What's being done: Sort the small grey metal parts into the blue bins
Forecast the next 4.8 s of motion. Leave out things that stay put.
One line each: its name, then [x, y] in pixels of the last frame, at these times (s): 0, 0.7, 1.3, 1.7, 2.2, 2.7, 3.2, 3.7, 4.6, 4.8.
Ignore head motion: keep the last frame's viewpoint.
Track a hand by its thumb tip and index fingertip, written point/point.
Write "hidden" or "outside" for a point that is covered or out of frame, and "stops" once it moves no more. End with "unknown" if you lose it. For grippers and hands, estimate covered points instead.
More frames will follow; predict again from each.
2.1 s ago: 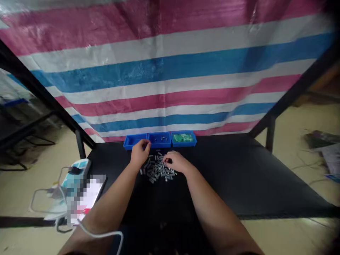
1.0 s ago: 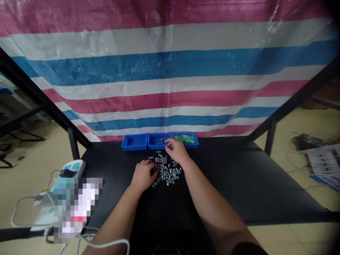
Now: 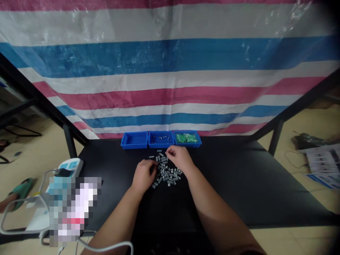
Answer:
left hand: [155, 167]/[158, 165] [155, 152]/[154, 152] [154, 163]/[157, 162] [153, 167]/[156, 167] [154, 153]/[156, 152] [148, 158]/[150, 155] [145, 178]/[148, 175] [146, 181]/[149, 177] [138, 175]/[141, 168] [137, 173]/[138, 163]
right hand: [166, 153]/[166, 154] [168, 168]/[167, 167] [168, 159]/[168, 160] [166, 154]/[164, 147] [164, 167]/[163, 166] [165, 164]/[165, 165] [163, 164]/[163, 164] [170, 150]/[169, 150] [183, 172]/[180, 169] [184, 171]/[181, 169]

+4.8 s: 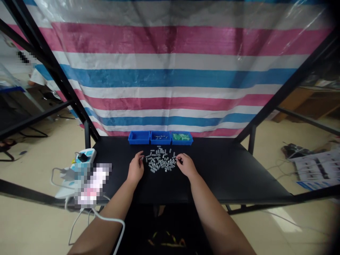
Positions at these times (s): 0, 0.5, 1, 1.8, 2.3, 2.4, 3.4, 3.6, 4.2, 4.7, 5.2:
grey metal cylinder: hidden [146, 156] [143, 157] [143, 136] stops
grey metal cylinder: hidden [153, 150] [153, 150] [153, 150] [153, 150] [153, 150] [142, 135] [145, 138] [147, 135] stops
grey metal cylinder: hidden hidden hidden hidden hidden hidden [153, 149] [153, 149] [153, 150] [150, 144] [147, 139]
small silver metal part: [177, 159] [178, 155] [166, 135] hidden hidden hidden hidden hidden hidden hidden hidden
left hand: [142, 159]/[143, 151] [144, 157]/[145, 156] [144, 156]/[144, 156] [143, 139]/[144, 138] [149, 153]/[149, 151] [149, 154]/[149, 152] [143, 134]/[141, 134] [144, 137]/[143, 133] [153, 150]/[153, 149] [152, 150]/[152, 150] [147, 138]/[145, 139]
right hand: [178, 160]/[176, 158] [179, 156]/[178, 158] [167, 138]/[164, 134] [168, 141]/[167, 133] [167, 140]/[169, 129] [166, 141]/[168, 129] [164, 155]/[162, 156] [164, 155]/[163, 156] [165, 142]/[162, 140] [166, 145]/[164, 145] [164, 156]/[161, 156]

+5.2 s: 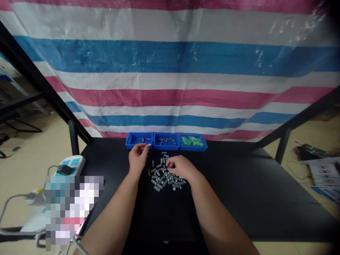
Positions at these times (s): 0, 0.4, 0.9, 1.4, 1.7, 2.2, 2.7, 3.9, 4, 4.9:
grey metal cylinder: [149, 145] [143, 141] [141, 139] [141, 139] [141, 139] [141, 139] hidden hidden hidden hidden
grey metal cylinder: [153, 164] [153, 164] [154, 162] [147, 147] [148, 148] [143, 147] [143, 142] hidden hidden hidden
left hand: [148, 145]/[146, 145] [148, 146]/[149, 146] [155, 164]/[155, 160] [148, 148]/[149, 145] [149, 150]/[150, 147] [146, 147]/[143, 147] [146, 146]/[143, 143] [159, 162]/[158, 160] [158, 161]/[158, 160] [159, 168]/[161, 166]
right hand: [170, 169]/[167, 168] [172, 169]/[170, 169] [171, 166]/[167, 165] [167, 155]/[165, 154] [170, 152]/[169, 149] [174, 162]/[171, 159] [167, 163]/[165, 161] [169, 161]/[166, 161] [167, 167]/[163, 167] [168, 168]/[165, 168]

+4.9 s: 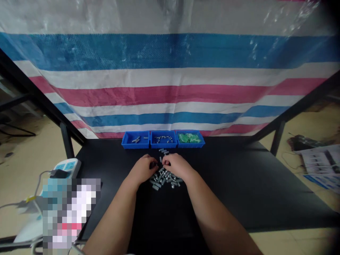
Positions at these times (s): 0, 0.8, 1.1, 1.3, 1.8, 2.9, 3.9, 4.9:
small silver metal part: hidden hidden [163, 161] [162, 159] [168, 144] hidden hidden hidden
left hand: [157, 167]/[158, 165] [143, 142]/[144, 140] [145, 149]/[147, 144] [146, 150]/[148, 144] [147, 151]/[149, 146] [151, 164]/[156, 162] [141, 143]/[136, 144] [154, 172]/[156, 168]
right hand: [166, 166]/[163, 166] [166, 165]/[165, 165] [165, 163]/[164, 165] [163, 161]/[162, 161] [168, 147]/[166, 143] [157, 169]/[156, 164] [158, 167]/[152, 169] [166, 150]/[166, 148]

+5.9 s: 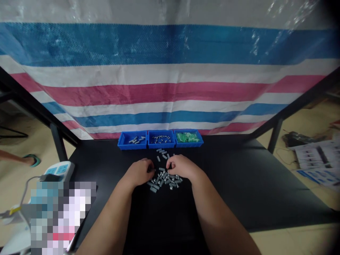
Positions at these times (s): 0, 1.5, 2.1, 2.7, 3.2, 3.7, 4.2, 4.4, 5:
grey metal cylinder: [158, 159] [158, 159] [155, 162] [146, 149] [135, 140] hidden hidden hidden hidden
left hand: [154, 171]/[154, 170] [152, 155]/[153, 153] [155, 163]/[160, 161] [149, 150]/[148, 149] [137, 144]/[132, 137] [140, 148]/[140, 146] [156, 163]/[163, 154] [156, 161]/[163, 150] [154, 155]/[157, 152]
right hand: [172, 172]/[169, 171] [166, 155]/[163, 153] [170, 147]/[167, 137] [178, 170]/[174, 169] [176, 167]/[173, 170] [170, 156]/[166, 153] [169, 151]/[167, 136] [173, 151]/[168, 147] [174, 170]/[170, 168]

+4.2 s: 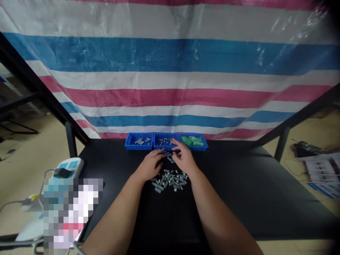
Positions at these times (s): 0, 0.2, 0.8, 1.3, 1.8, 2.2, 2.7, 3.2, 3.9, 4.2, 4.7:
grey metal cylinder: [162, 152] [162, 152] [160, 152] [145, 141] hidden hidden hidden hidden hidden hidden hidden
grey metal cylinder: [158, 172] [158, 172] [158, 172] [158, 172] [158, 172] [158, 172] [161, 170] [143, 140] hidden hidden hidden
small silver metal part: hidden hidden [174, 169] [172, 159] [176, 146] hidden hidden hidden hidden hidden hidden
left hand: [160, 164]/[168, 156] [160, 162]/[168, 152] [159, 156]/[161, 154] [146, 146]/[148, 143] [153, 157]/[157, 155] [156, 166]/[161, 165] [160, 170]/[162, 170] [144, 141]/[143, 140] [155, 159]/[155, 157] [152, 172]/[153, 170] [148, 170]/[151, 166]
right hand: [174, 153]/[172, 138] [178, 153]/[173, 149] [178, 172]/[174, 170] [175, 162]/[171, 162] [175, 149]/[175, 145] [173, 152]/[177, 135] [178, 173]/[177, 170] [177, 174]/[176, 175] [177, 166]/[175, 170] [176, 167]/[173, 168] [171, 151]/[172, 141]

